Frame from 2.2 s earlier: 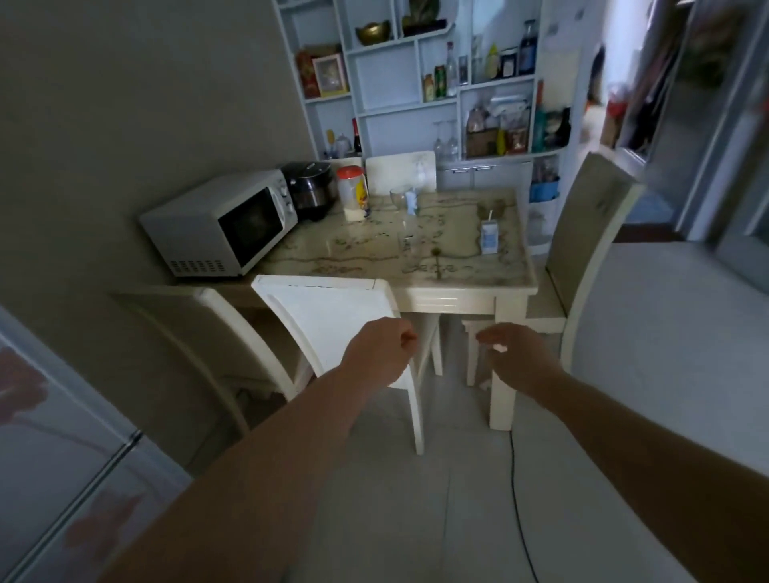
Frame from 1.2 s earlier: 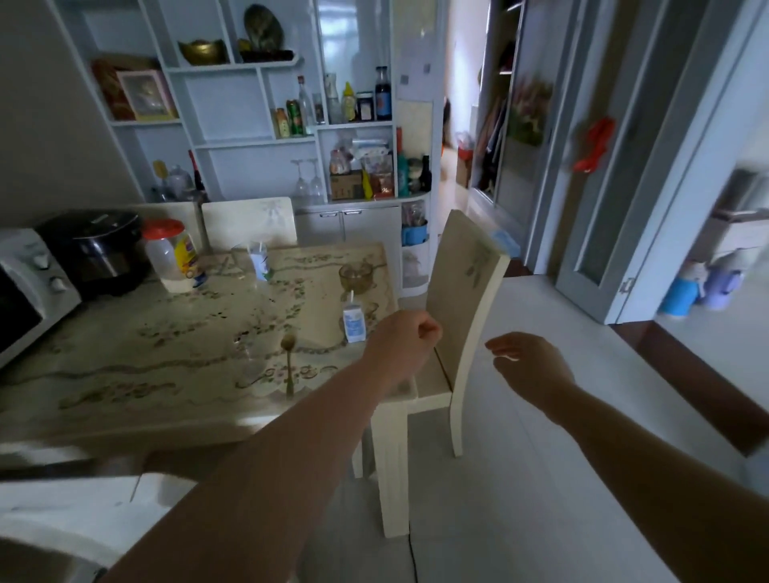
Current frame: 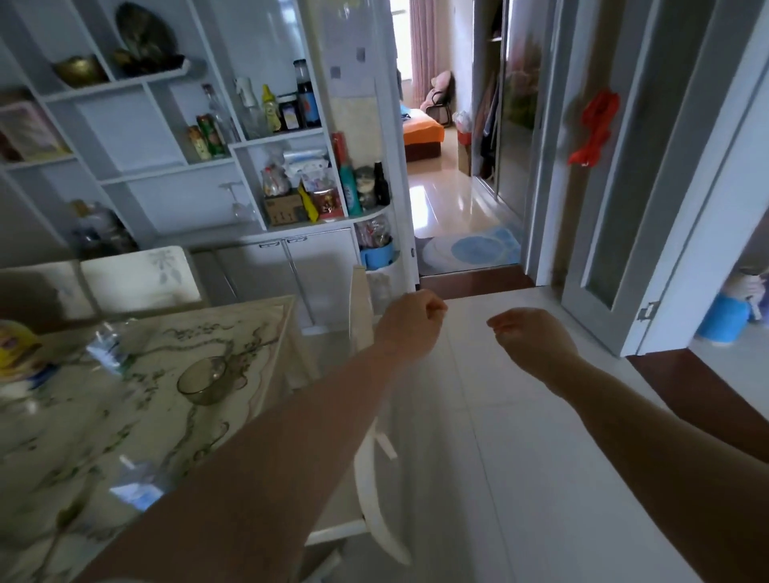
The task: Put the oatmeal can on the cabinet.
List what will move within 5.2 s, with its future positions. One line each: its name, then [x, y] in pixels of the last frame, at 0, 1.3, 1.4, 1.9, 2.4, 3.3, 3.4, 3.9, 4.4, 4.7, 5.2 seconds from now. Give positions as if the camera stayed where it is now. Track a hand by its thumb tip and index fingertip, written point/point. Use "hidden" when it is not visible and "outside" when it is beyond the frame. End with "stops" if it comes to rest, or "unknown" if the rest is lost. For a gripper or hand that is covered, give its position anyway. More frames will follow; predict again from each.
oatmeal jar with red lid and yellow label: [17, 357] [17, 357] [17, 357] [17, 357] [17, 357] [17, 357] [17, 357] [17, 357] [2, 355] outside [0, 339]
left hand: [442, 306]/[444, 308] [318, 212]/[318, 214] [318, 210]/[318, 211] [291, 216]/[290, 220] [232, 233]/[233, 234] [119, 265]/[128, 271] [106, 265]/[115, 270] [49, 273]/[32, 283] outside outside outside
right hand: [502, 331]/[484, 321] [347, 210]/[339, 214] [346, 206]/[337, 210] [315, 205]/[311, 210] [257, 215]/[251, 218] [141, 243]/[137, 247] [129, 243]/[125, 247] [92, 254]/[87, 257] [56, 279]/[48, 281] [55, 286]/[45, 291] [58, 272]/[50, 277]

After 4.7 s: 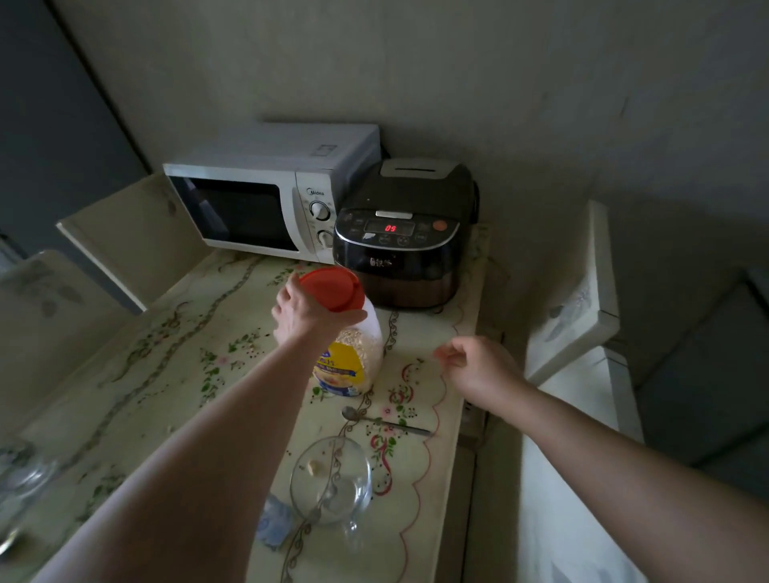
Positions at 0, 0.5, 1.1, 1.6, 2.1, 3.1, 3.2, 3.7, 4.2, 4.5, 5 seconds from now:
oatmeal jar with red lid and yellow label: [346, 337] [366, 326] [588, 300] outside hidden outside outside outside outside outside outside
left hand: [362, 312]/[291, 272] [388, 298]/[332, 255] [706, 252]/[599, 167] outside unknown
right hand: [445, 363]/[430, 351] [474, 358]/[459, 347] [763, 380]/[718, 360] outside unknown

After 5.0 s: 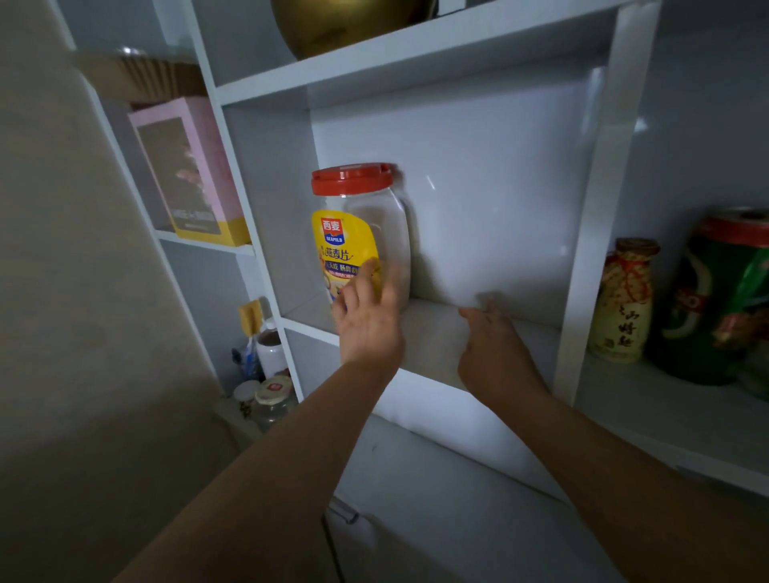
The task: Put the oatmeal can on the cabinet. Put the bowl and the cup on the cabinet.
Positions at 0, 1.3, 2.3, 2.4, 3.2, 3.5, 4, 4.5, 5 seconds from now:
left hand: [379, 325]/[386, 269] [317, 368]/[334, 333] unknown
right hand: [476, 349]/[464, 303] [454, 359]/[425, 347] unknown

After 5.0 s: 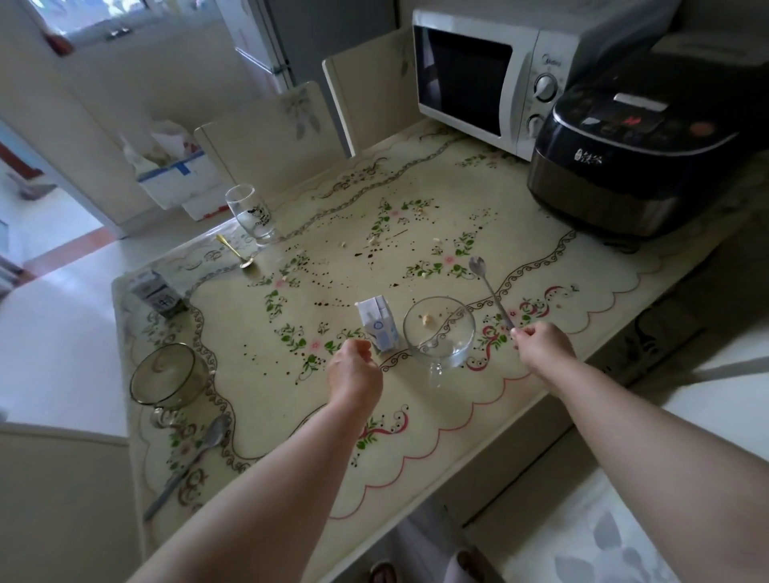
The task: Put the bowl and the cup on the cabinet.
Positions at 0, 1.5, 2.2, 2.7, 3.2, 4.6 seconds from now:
slim long-handled steel spoon: [494, 296] hidden [442, 357] stops
steel tablespoon: [189, 465] [189, 465] [189, 465] [190, 461] [191, 460] [138, 405]
left hand: [363, 360]/[369, 343] [324, 379]/[329, 355] [165, 466]/[162, 465] [167, 492]/[152, 492] [151, 489]/[155, 489] [133, 440]/[130, 430]
right hand: [514, 329]/[517, 337] [426, 318]/[419, 320] [262, 431]/[259, 429] [264, 478]/[256, 462] [256, 481]/[243, 449] [264, 453]/[262, 432]

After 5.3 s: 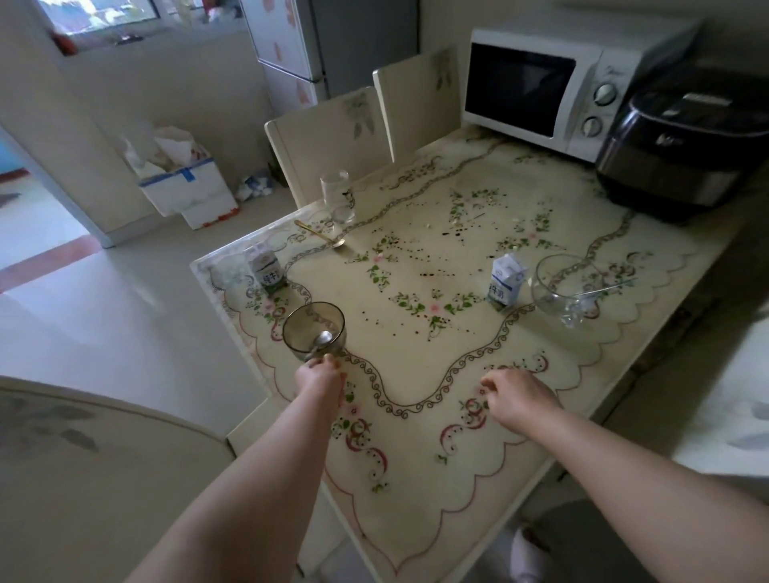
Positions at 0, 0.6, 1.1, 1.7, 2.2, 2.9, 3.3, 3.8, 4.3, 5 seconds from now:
smoky brown glass cup: [315, 331] [385, 324] [465, 308] [497, 299] [496, 302] [543, 381] [613, 460] outside outside outside
clear glass bowl with handle: [566, 286] [566, 286] [566, 286] [570, 283] [575, 291] [659, 430] [715, 560] outside outside outside
slim long-handled steel spoon: [595, 291] [595, 291] [595, 291] [601, 289] [615, 296] [707, 472] outside outside outside outside
steel tablespoon: [316, 346] [381, 342] [459, 323] [491, 313] [484, 316] [516, 388] [578, 459] outside outside outside
left hand: [328, 356]/[329, 361] [384, 357]/[395, 364] [454, 339]/[470, 348] [488, 330]/[499, 336] [481, 336]/[488, 343] [503, 403]/[513, 417] [552, 465]/[561, 491] outside outside outside
right hand: [490, 389]/[478, 378] [538, 379]/[525, 363] [589, 347]/[588, 330] [576, 304]/[564, 319] [594, 318]/[577, 329] [684, 500]/[650, 498] outside outside outside outside

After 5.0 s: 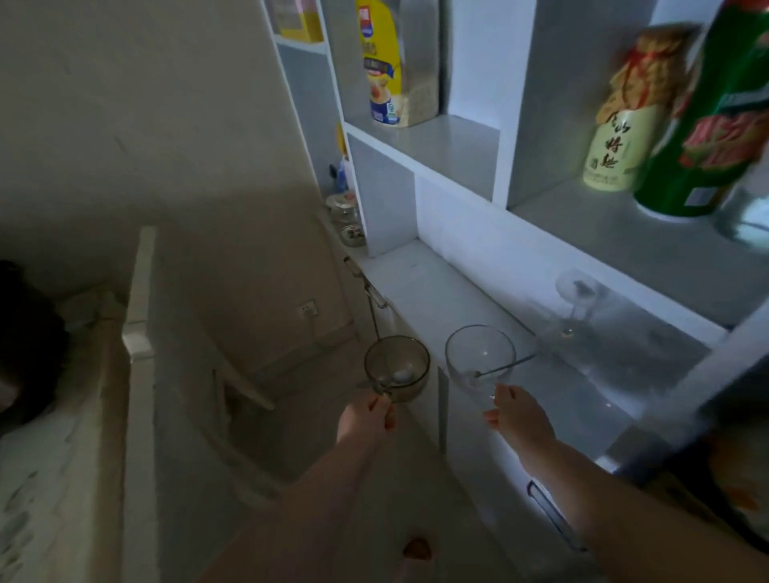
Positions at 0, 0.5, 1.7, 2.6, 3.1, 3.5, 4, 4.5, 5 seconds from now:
smoky brown glass cup: [398, 367] [409, 313] [440, 285] [446, 287] [446, 287] hidden hidden hidden hidden
clear glass bowl with handle: [481, 358] [488, 334] [488, 314] [490, 321] [490, 321] hidden hidden hidden hidden
slim long-handled steel spoon: [506, 365] [507, 336] [506, 315] [507, 324] [507, 324] hidden hidden hidden hidden
steel tablespoon: [387, 381] [396, 323] [429, 295] [435, 294] [435, 294] hidden hidden hidden hidden
left hand: [383, 402]/[392, 413] [394, 342]/[398, 349] [427, 306]/[432, 318] [358, 319]/[361, 313] [205, 477]/[215, 448] outside unknown
right hand: [492, 389]/[489, 399] [493, 360]/[480, 370] [499, 330]/[498, 328] [425, 328]/[421, 328] [301, 446]/[301, 449] outside outside unknown

